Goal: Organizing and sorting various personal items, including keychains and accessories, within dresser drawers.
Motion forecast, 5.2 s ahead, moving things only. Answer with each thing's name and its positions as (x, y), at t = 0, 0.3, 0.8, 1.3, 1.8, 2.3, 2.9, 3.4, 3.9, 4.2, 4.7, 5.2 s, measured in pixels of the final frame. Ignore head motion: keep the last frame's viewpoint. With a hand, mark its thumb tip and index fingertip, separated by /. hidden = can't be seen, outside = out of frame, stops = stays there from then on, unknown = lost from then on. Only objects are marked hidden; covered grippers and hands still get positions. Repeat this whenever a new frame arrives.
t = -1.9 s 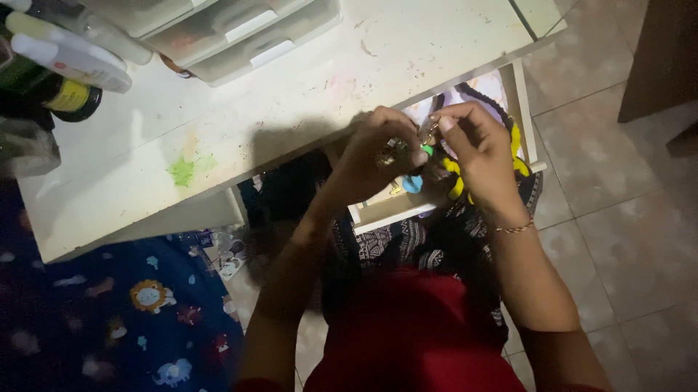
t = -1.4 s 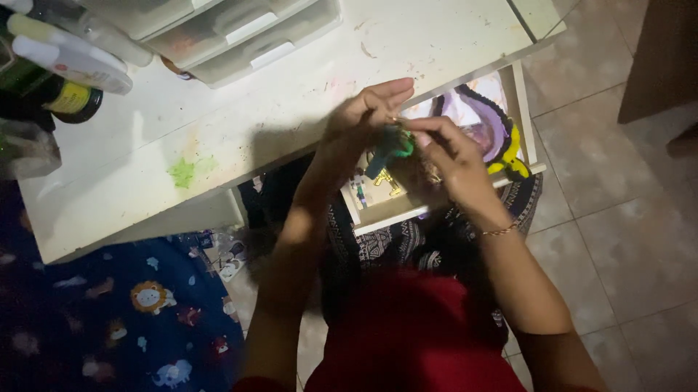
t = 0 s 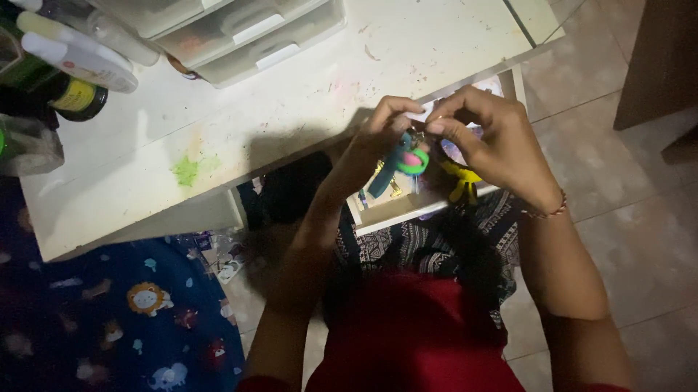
green and pink charm keychain with blue strap: (406, 156) (431, 139) (412, 151) (413, 144) (412, 149) (422, 145) (423, 166) (423, 169) (418, 158) (416, 158) (415, 165) (428, 149)
left hand: (404, 121)/(418, 114) (403, 120)/(424, 98) (404, 113)/(411, 118) (402, 111)/(407, 122) (406, 115)/(407, 121) (415, 130)/(412, 132) (418, 154)/(421, 149) (417, 165)/(419, 157) (410, 156)/(409, 148) (411, 150)/(407, 154) (412, 153)/(415, 129) (428, 153)/(415, 131)
right hand: (431, 129)/(435, 123) (444, 105)/(448, 98) (449, 104)/(447, 104) (443, 123)/(443, 116) (428, 144)/(428, 134) (434, 129)/(436, 124) (438, 135)/(438, 130) (431, 139)/(433, 133) (428, 139)/(434, 133) (432, 138)/(433, 136) (426, 147)/(428, 138) (438, 133)/(445, 125)

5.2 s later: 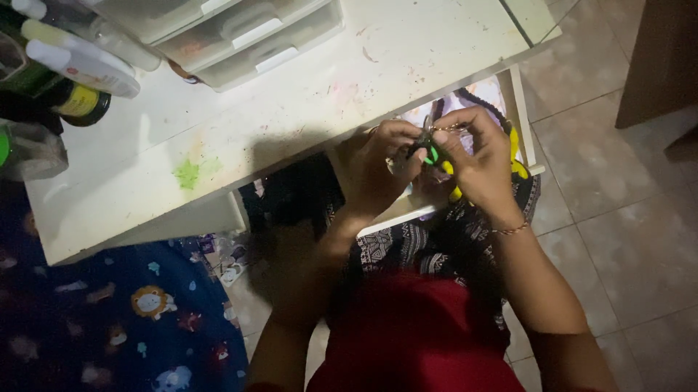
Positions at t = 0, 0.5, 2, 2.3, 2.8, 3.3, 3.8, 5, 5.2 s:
green and pink charm keychain with blue strap: (426, 150) (426, 177) (409, 175) (416, 157) (418, 157) (416, 161) (413, 157) (433, 139) (440, 155)
left hand: (426, 154)/(413, 132) (414, 147)/(418, 132) (406, 163)/(409, 156) (370, 157)/(406, 120) (394, 152)/(381, 117) (398, 165)/(398, 153) (395, 157)/(399, 148) (415, 122)/(428, 113) (429, 133)/(432, 103)
right hand: (435, 134)/(442, 126) (427, 148)/(430, 141) (432, 161)/(430, 157) (437, 142)/(440, 133) (434, 150)/(432, 142) (438, 155)/(429, 139) (437, 157)/(433, 140) (457, 134)/(448, 126) (460, 142)/(450, 127)

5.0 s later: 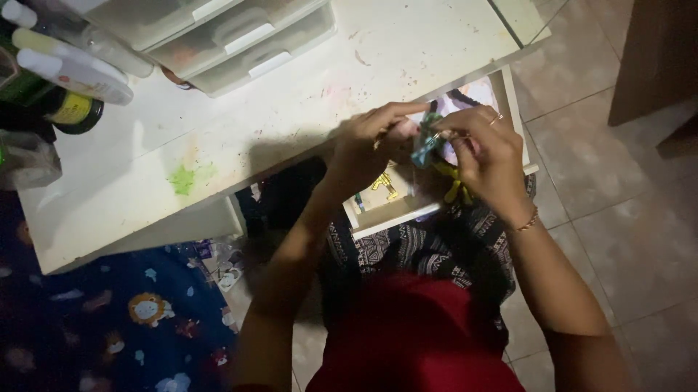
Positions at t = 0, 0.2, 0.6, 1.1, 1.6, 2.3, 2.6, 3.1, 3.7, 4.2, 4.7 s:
green and pink charm keychain with blue strap: (426, 139) (434, 155) (439, 125) (433, 131) (440, 127) (439, 158) (435, 163) (428, 136) (414, 139) (411, 126) (409, 139)
left hand: (408, 122)/(421, 113) (422, 133)/(425, 103) (431, 112)/(432, 104) (440, 109)/(434, 114) (440, 122)/(436, 112) (426, 129)/(428, 129) (422, 137)/(423, 136) (436, 142)/(424, 119) (411, 120)/(425, 100) (398, 121)/(416, 98) (412, 113)/(416, 98)
right hand: (450, 133)/(441, 126) (453, 141)/(443, 127) (466, 101)/(466, 94) (453, 104)/(456, 91) (456, 109)/(455, 103) (449, 133)/(450, 131) (453, 154)/(442, 146) (448, 123)/(446, 116) (446, 128)/(444, 109) (439, 122)/(440, 114) (437, 138)/(437, 120)

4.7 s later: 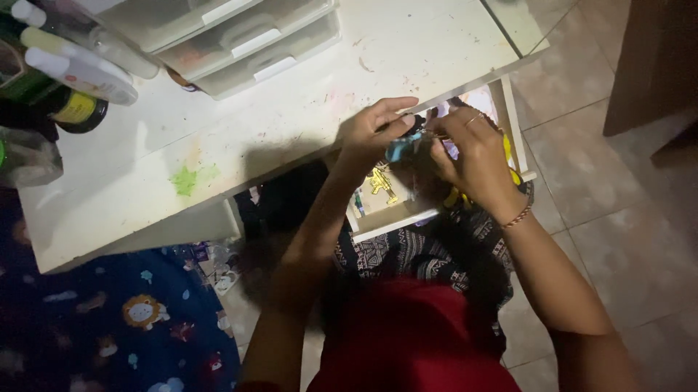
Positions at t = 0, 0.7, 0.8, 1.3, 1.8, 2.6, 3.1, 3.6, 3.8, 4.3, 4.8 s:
green and pink charm keychain with blue strap: (408, 144) (412, 155) (412, 155) (400, 174) (415, 147) (401, 148) (403, 147) (407, 148) (406, 152) (405, 158) (393, 155)
left hand: (410, 118)/(415, 104) (413, 144)/(411, 146) (411, 146)/(410, 144) (411, 146)/(410, 150) (390, 116)/(402, 123) (403, 125)/(400, 112) (404, 122)/(404, 113) (400, 120)/(410, 119) (399, 123)/(409, 125) (396, 123)/(408, 130) (390, 121)/(402, 104)
right hand: (436, 143)/(435, 126) (435, 138)/(429, 124) (432, 138)/(429, 126) (434, 171)/(421, 147) (445, 121)/(441, 120) (414, 149)/(424, 120) (417, 145)/(432, 124) (429, 140)/(441, 125) (430, 140)/(443, 127) (426, 145)/(436, 125) (410, 158)/(414, 139)

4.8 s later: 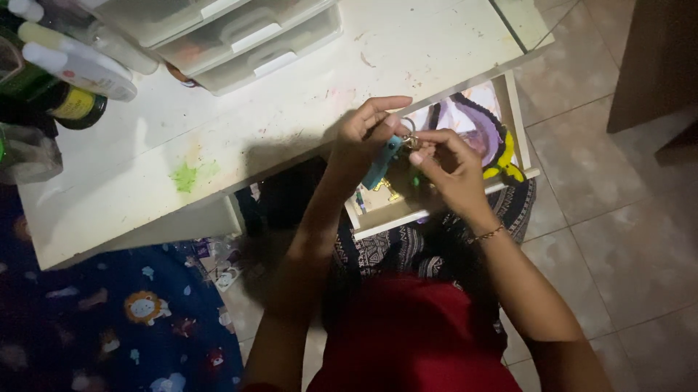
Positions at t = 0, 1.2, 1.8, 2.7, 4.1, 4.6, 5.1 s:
green and pink charm keychain with blue strap: (397, 154) (439, 123) (420, 139) (424, 148) (405, 149) (394, 160) (400, 174)
left hand: (394, 119)/(407, 103) (400, 140)/(412, 115) (404, 137)/(432, 133) (412, 148)/(431, 156) (394, 126)/(410, 132) (398, 131)/(402, 126) (384, 165)/(382, 148)
right hand: (414, 157)/(418, 138) (427, 128)/(431, 122) (452, 99)/(468, 72) (495, 91)/(479, 94) (409, 155)/(424, 114) (393, 159)/(396, 135) (398, 158)/(398, 148)

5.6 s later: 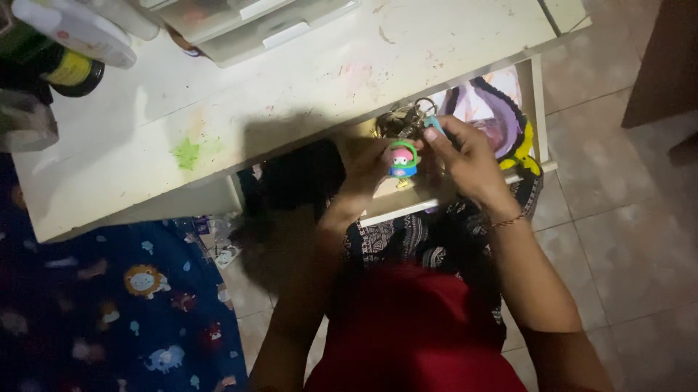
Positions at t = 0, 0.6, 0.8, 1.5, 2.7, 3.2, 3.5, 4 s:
green and pink charm keychain with blue strap: (407, 156) (396, 157) (381, 153) (356, 146) (363, 146) stops
coiled beige patterned belt: (401, 122) (401, 122) (401, 122) (401, 122) (392, 140) (399, 135) stops
left hand: (393, 152)/(411, 146) (359, 156)/(359, 147) (336, 163)/(337, 154) (345, 174)/(337, 160) (339, 167)/(334, 157) (348, 174)/(343, 153) (338, 157)/(351, 155) (340, 167)/(347, 174)
right hand: (427, 133)/(420, 137) (392, 155)/(394, 150) (376, 153)/(375, 148) (365, 160)/(360, 147) (427, 152)/(418, 131) (508, 170)/(528, 155) (436, 202)/(512, 177) (422, 204)/(505, 154)

